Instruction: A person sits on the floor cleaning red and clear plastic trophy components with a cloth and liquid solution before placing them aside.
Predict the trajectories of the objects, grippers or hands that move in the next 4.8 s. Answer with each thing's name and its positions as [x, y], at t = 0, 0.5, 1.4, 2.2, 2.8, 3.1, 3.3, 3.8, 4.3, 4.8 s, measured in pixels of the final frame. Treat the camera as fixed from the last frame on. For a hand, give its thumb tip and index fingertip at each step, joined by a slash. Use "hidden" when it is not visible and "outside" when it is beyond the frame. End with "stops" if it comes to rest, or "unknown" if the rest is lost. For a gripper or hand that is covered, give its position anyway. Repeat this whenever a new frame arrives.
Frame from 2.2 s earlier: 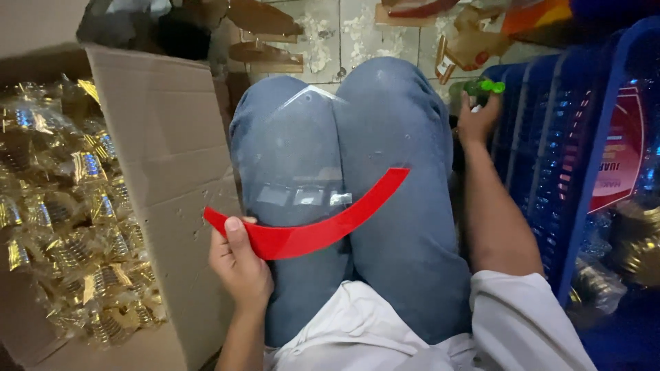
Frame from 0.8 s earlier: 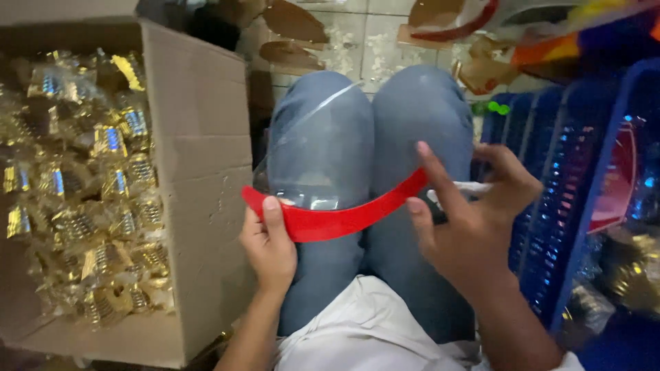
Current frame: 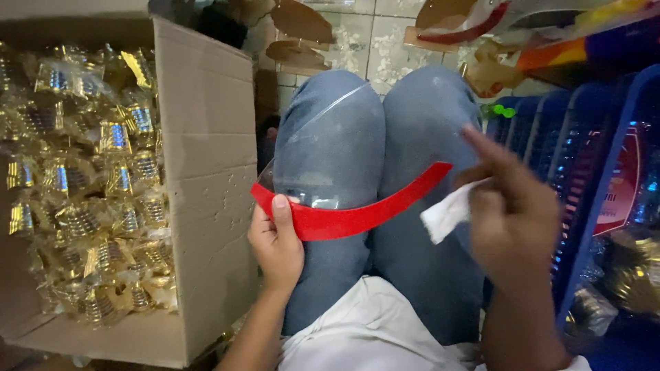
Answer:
clear acrylic plaque with red curved strip: [349, 171] [347, 174] [335, 178] [330, 172] [329, 171] [328, 172] [326, 173] [330, 165] [329, 171] [330, 172]
white tissue: [450, 211] [427, 259] [396, 143] [417, 125] [416, 131] [415, 129] [390, 159] [357, 182] [407, 134] [407, 135]
left hand: [280, 203]/[295, 205] [279, 205]/[295, 208] [274, 209]/[286, 212] [261, 205]/[278, 210] stops
right hand: [476, 199]/[472, 135] [428, 228]/[416, 166] [394, 199]/[385, 173] [406, 183]/[406, 144] [414, 183]/[406, 153] [406, 184]/[402, 155] [405, 186]/[400, 154] [378, 208]/[373, 177] [406, 184]/[403, 153] [405, 176]/[404, 150]

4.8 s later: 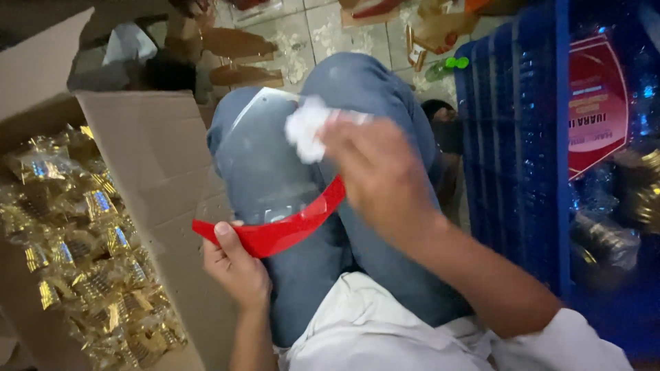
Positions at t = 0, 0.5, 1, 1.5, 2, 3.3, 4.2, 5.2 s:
clear acrylic plaque with red curved strip: [280, 177] [280, 177] [280, 172] [285, 176] [288, 168] [345, 192] [346, 181] [346, 181]
white tissue: [312, 128] [313, 133] [255, 210] [262, 165] [317, 139] [339, 113] [366, 111] [363, 96]
left hand: [220, 229]/[240, 227] [220, 230]/[242, 228] [223, 229]/[241, 229] [229, 226]/[246, 219] [229, 224]/[245, 217] [331, 241]/[326, 245] stops
right hand: [327, 167]/[313, 143] [334, 161]/[318, 133] [287, 223]/[270, 202] [290, 190]/[268, 165] [348, 171]/[330, 152] [351, 173]/[344, 167] [372, 165]/[360, 129] [367, 155]/[360, 114]

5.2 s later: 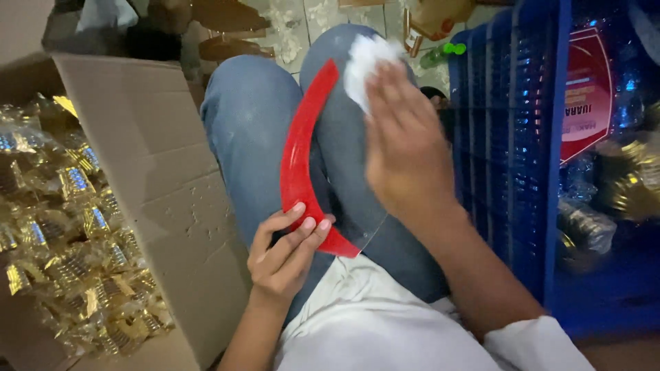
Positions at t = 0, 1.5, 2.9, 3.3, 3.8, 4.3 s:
clear acrylic plaque with red curved strip: [344, 160] [337, 149] [365, 126] [373, 117] [373, 116] [369, 120]
white tissue: [367, 68] [291, 131] [347, 208] [350, 129] [368, 202] [412, 162]
left hand: [326, 218]/[323, 221] [322, 220]/[319, 223] [311, 160]/[323, 175] [316, 142]/[329, 161] [313, 143]/[327, 157] [313, 144]/[326, 165]
right hand: [367, 132]/[363, 86] [325, 189]/[302, 151] [362, 221]/[351, 213] [372, 148]/[355, 148] [387, 207]/[370, 203] [416, 187]/[400, 181]

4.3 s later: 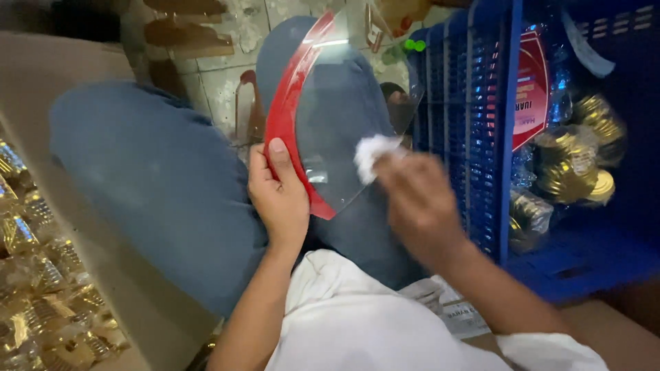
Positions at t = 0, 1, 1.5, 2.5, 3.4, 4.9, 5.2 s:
white tissue: [375, 157] [340, 194] [398, 134] [360, 178] [380, 152] [336, 172] [349, 171]
right hand: [380, 181]/[364, 176] [349, 203]/[333, 194] [383, 168]/[379, 157] [381, 176]/[370, 179] [386, 172]/[382, 176] [355, 184]/[346, 177] [365, 186]/[352, 178]

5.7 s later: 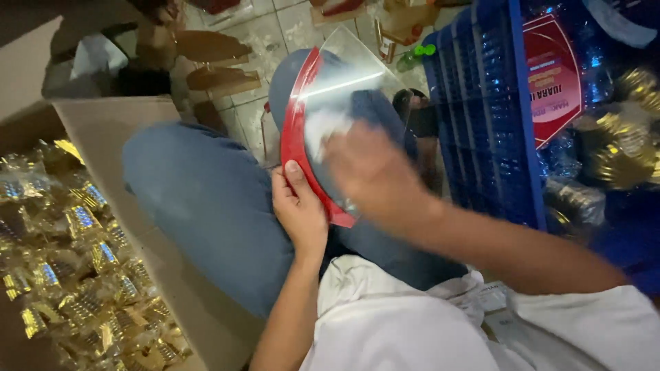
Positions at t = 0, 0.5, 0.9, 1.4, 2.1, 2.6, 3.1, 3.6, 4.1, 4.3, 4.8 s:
clear acrylic plaque with red curved strip: [342, 132] [344, 125] [342, 136] [340, 131] [349, 133] [351, 131] [350, 131] [348, 124] [334, 121] [330, 122] [335, 119]
white tissue: [327, 132] [332, 119] [367, 109] [367, 44] [331, 148] [341, 175] [343, 101] [328, 51] [327, 6] [323, 83] [341, 56]
left hand: [290, 161]/[305, 177] [292, 155]/[309, 174] [290, 155]/[306, 177] [291, 156]/[305, 175] [299, 166]/[310, 173] [301, 165]/[313, 174] [297, 157]/[315, 176] [297, 153]/[313, 170] [293, 148]/[310, 163] [292, 145]/[308, 158] [296, 152]/[307, 157]
right hand: [333, 157]/[326, 155] [347, 132]/[333, 120] [372, 131]/[358, 115] [377, 84]/[359, 74] [341, 173]/[330, 139] [348, 199]/[338, 169] [351, 124]/[344, 114] [330, 82]/[326, 77] [335, 57]/[324, 48] [338, 119]/[318, 111] [354, 108]/[335, 92]

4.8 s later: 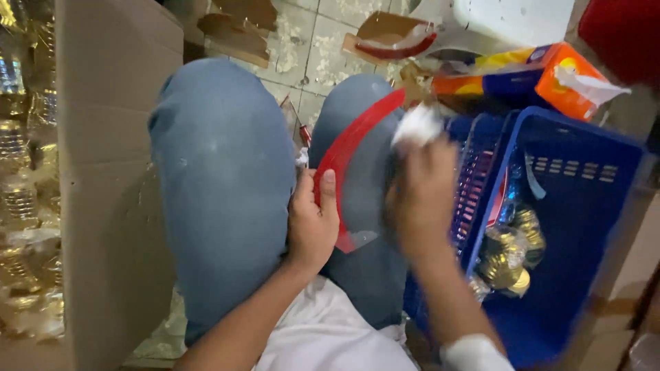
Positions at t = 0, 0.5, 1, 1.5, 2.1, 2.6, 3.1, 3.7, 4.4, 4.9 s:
clear acrylic plaque with red curved strip: [378, 170] [377, 171] [379, 170] [379, 173] [377, 167] [375, 174] [383, 173] [366, 171] [357, 182] [375, 186]
white tissue: [418, 126] [414, 111] [444, 146] [406, 169] [381, 211] [431, 169] [433, 96] [423, 108] [503, 131] [475, 157]
left hand: [330, 178]/[329, 186] [330, 172]/[332, 189] [332, 173]/[334, 190] [332, 178]/[332, 189] [332, 173]/[331, 189] [332, 173]/[331, 189] [333, 181]/[332, 186] [323, 173]/[319, 177] [309, 173]/[327, 187] [335, 196]/[348, 216]
right hand: [400, 170]/[396, 150] [402, 154]/[391, 139] [426, 184]/[417, 173] [408, 198]/[401, 182] [388, 224]/[380, 219] [412, 205]/[409, 195] [416, 137]/[411, 121] [401, 149]/[404, 124] [506, 142]/[507, 126] [474, 179]/[479, 162]

